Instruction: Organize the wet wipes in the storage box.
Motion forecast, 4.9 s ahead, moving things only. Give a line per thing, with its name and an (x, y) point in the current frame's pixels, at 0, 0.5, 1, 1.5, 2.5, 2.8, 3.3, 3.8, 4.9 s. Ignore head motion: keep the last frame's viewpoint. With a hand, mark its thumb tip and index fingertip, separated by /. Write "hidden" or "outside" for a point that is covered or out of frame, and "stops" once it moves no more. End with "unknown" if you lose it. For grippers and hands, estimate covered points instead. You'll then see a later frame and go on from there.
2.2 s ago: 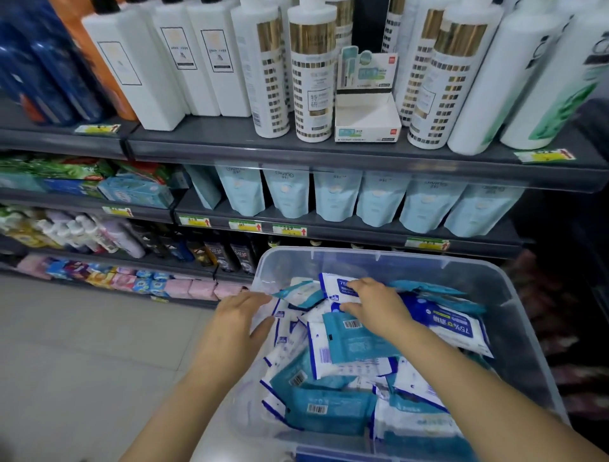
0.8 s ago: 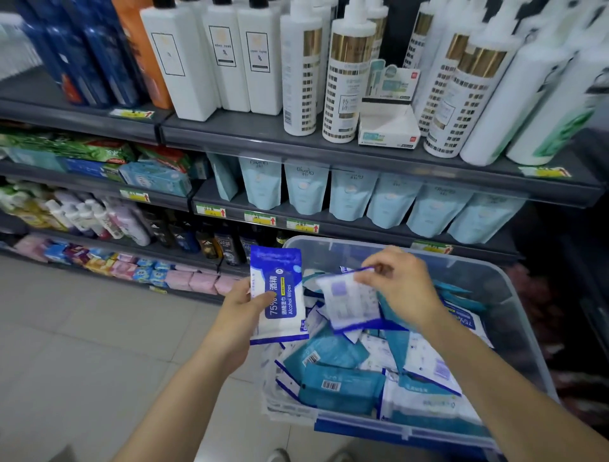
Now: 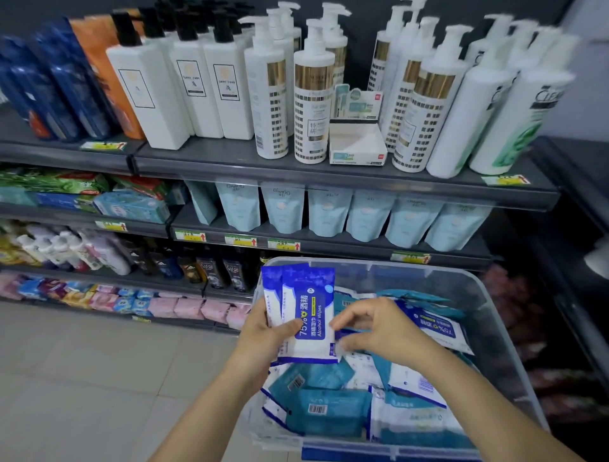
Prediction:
stack of blue-and-white alcohol wipe packs: (290, 312) (318, 321) (330, 321) (299, 304) (313, 325) (315, 323) (307, 331) (307, 326) (241, 309)
blue-and-white alcohol wipe pack: (311, 314) (320, 320) (331, 322) (300, 304) hidden hidden hidden hidden hidden
blue-and-white alcohol wipe pack: (436, 326) (436, 326) (425, 318) (375, 289) (324, 323) (324, 318) (314, 332) (314, 325) hidden
blue-and-white alcohol wipe pack: (415, 381) (415, 381) (415, 381) (415, 381) (418, 348) (352, 320) (348, 324) (361, 309) (244, 306)
left hand: (302, 322)/(293, 298) (319, 318)/(321, 308) (329, 316)/(327, 309) (301, 303)/(296, 290) (315, 319)/(309, 308) (317, 319)/(317, 304) (310, 323)/(308, 306) (307, 321)/(304, 309) (250, 309)/(242, 292)
right hand: (335, 343)/(332, 330) (338, 317)/(335, 296) (427, 335)/(429, 313) (383, 292)/(388, 314) (412, 345)/(430, 318) (336, 316)/(333, 297) (336, 333)/(347, 301) (371, 316)/(372, 301) (312, 352)/(320, 319)

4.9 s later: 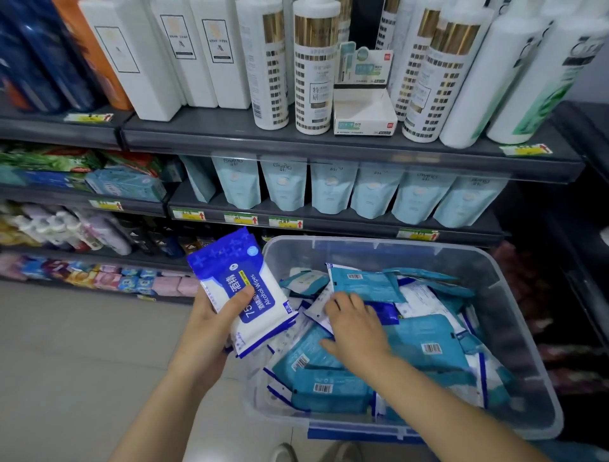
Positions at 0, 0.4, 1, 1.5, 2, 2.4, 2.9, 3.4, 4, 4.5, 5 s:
stack of blue-and-white alcohol wipe packs: (242, 291) (241, 300) (280, 296) (284, 287) (230, 288) (226, 287) (191, 321) (247, 295) (243, 303) (259, 312) (246, 320)
blue-and-white alcohol wipe pack: (245, 289) (242, 299) (283, 295) hidden hidden hidden hidden hidden hidden hidden hidden
blue-and-white alcohol wipe pack: (324, 310) (349, 284) (368, 239) (290, 281) (233, 285) (228, 285) (193, 318) (249, 292) (245, 303) (262, 310) hidden
blue-and-white alcohol wipe pack: hidden hidden hidden hidden hidden hidden hidden (314, 258) (296, 299) (330, 324) (269, 303)
left hand: (252, 291)/(242, 273) (253, 300)/(238, 279) (291, 295)/(278, 279) (292, 288)/(275, 268) (231, 284)/(220, 270) (227, 283)/(216, 268) (192, 316)/(181, 303) (251, 292)/(229, 278) (255, 299)/(243, 276) (258, 307)/(256, 286) (242, 309)/(247, 283)
right hand: (316, 332)/(324, 299) (357, 266)/(355, 272) (401, 253)/(393, 242) (311, 305)/(315, 271) (356, 351)/(351, 317) (330, 315)/(325, 296) (303, 341)/(295, 324) (325, 256)/(328, 248) (283, 300)/(295, 239) (335, 300)/(304, 301) (254, 286)/(271, 212)

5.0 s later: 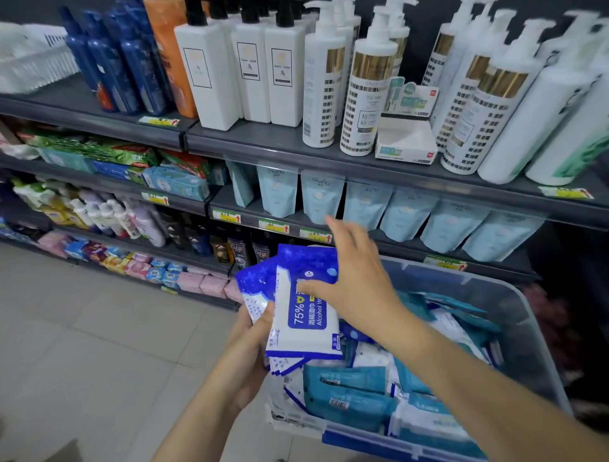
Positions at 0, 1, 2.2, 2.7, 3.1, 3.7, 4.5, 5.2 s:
stack of blue-and-white alcohol wipe packs: (284, 314) (189, 325) (285, 297) (334, 303) (348, 307) (353, 308) (363, 307) (362, 303)
blue-and-white alcohol wipe pack: (306, 302) (192, 323) (287, 295) (337, 302) (352, 307) (356, 307) (367, 307) (366, 303)
pair of blue-and-white alcohol wipe packs: hidden hidden hidden (469, 332) (458, 347) (477, 340) (495, 328) (467, 329)
left hand: (283, 302)/(286, 282) (196, 334)/(188, 314) (305, 315)/(276, 285) (342, 316)/(322, 287) (359, 323)/(339, 290) (362, 319)/(340, 286) (378, 322)/(351, 288) (379, 321)/(351, 286)
right hand: (295, 284)/(318, 220) (308, 360)/(284, 333) (397, 357)/(390, 354) (470, 369)/(466, 351) (492, 352)/(472, 333) (500, 332)/(514, 321) (535, 329)/(543, 322) (460, 358)/(445, 309)

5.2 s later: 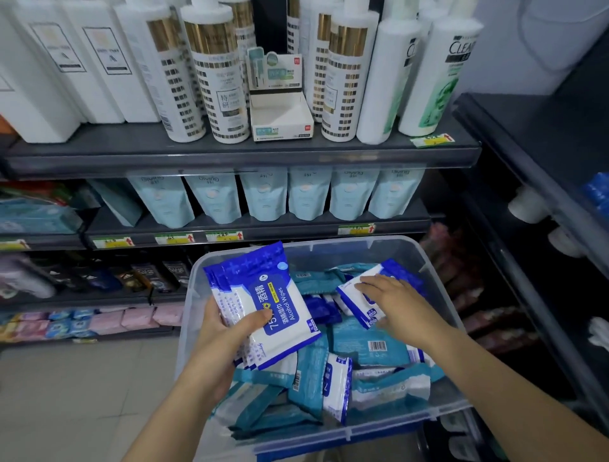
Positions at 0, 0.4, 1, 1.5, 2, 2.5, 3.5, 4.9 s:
stack of blue-and-white alcohol wipe packs: (263, 306) (263, 310) (249, 326) (255, 323) (260, 322) (151, 331) (108, 385) (163, 336)
pair of blue-and-white alcohol wipe packs: (378, 291) (373, 270) (286, 303) (306, 309) (277, 316) (154, 328) (111, 381) (166, 333)
left hand: (280, 321)/(252, 289) (278, 325)/(254, 296) (250, 322)/(251, 301) (269, 331)/(245, 295) (265, 317)/(235, 287) (157, 357)/(136, 310) (103, 416)/(102, 373) (156, 357)/(146, 316)
right hand: (377, 321)/(356, 278) (379, 264)/(373, 267) (323, 316)/(281, 313) (299, 323)/(298, 291) (269, 323)/(270, 285) (206, 309)/(201, 284) (261, 420)/(246, 425) (272, 352)/(264, 326)

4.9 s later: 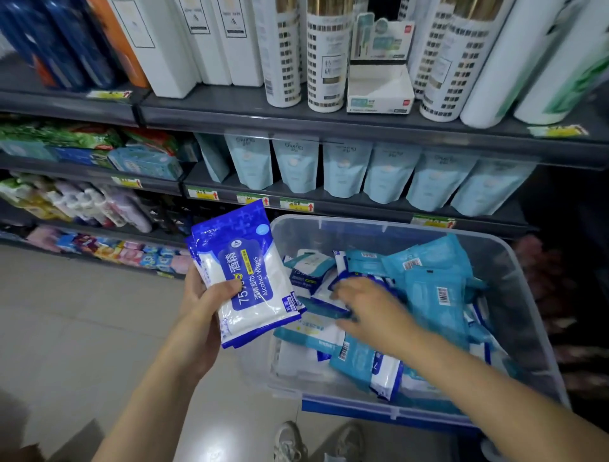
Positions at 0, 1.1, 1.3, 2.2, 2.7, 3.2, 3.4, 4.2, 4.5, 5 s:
stack of blue-and-white alcohol wipe packs: (245, 273) (297, 289) (315, 308) (292, 333) (298, 339) (291, 333) (290, 333) (292, 338) stops
pair of blue-and-white alcohol wipe packs: (248, 271) (300, 288) (319, 307) (292, 333) (298, 339) (291, 333) (290, 333) (291, 338) stops
teal wipe pack with white label: (312, 332) (388, 270) stops
left hand: (239, 289)/(234, 254) (300, 304)/(285, 264) (322, 316)/(303, 278) (250, 304)/(254, 292) (253, 309)/(262, 294) (254, 307)/(261, 297) (263, 305)/(246, 271) (285, 313)/(289, 273) (290, 350)/(289, 319) (291, 364)/(291, 332)
right hand: (331, 317)/(327, 292) (378, 285)/(379, 260) (332, 274)/(324, 272) (280, 307)/(280, 309) (287, 334)/(283, 331) (280, 311)/(284, 323) (289, 313)/(287, 323) (293, 344)/(290, 330) (324, 278)/(321, 272) (286, 284)/(281, 253)

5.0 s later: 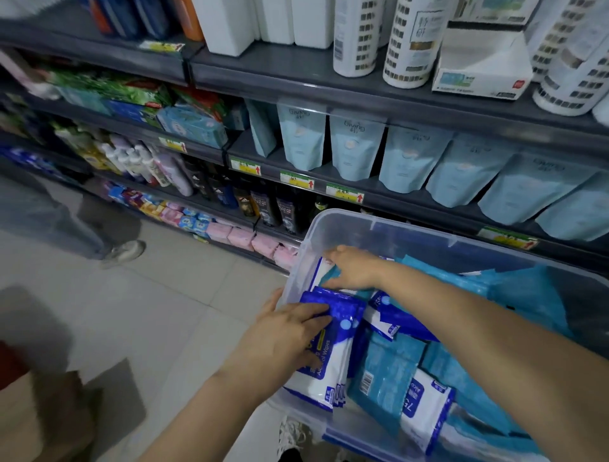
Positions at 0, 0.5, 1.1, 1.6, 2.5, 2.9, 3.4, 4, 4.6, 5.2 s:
blue-and-white alcohol wipe pack: hidden hidden hidden hidden (498, 375) (475, 389) (470, 387) (466, 356) (452, 356) (462, 317)
blue-and-white alcohol wipe pack: hidden hidden hidden hidden (540, 317) (540, 317) (540, 317) (567, 329) outside (508, 402)
left hand: (318, 386)/(321, 344) (303, 411)/(305, 343) (339, 365)/(353, 292) (330, 365)/(359, 295) (343, 368)/(365, 290) (398, 353)/(407, 306) (509, 418)/(470, 353) (478, 388)/(485, 360) (437, 329)/(459, 337) (464, 333)/(474, 330)
right hand: (322, 285)/(320, 248) (368, 290)/(368, 271) (368, 304)/(350, 257) (392, 295)/(383, 271) (564, 451)/(499, 363) (534, 426)/(488, 365) (583, 416)/(581, 372) (585, 334)/(576, 306) outside (524, 388)/(522, 361)

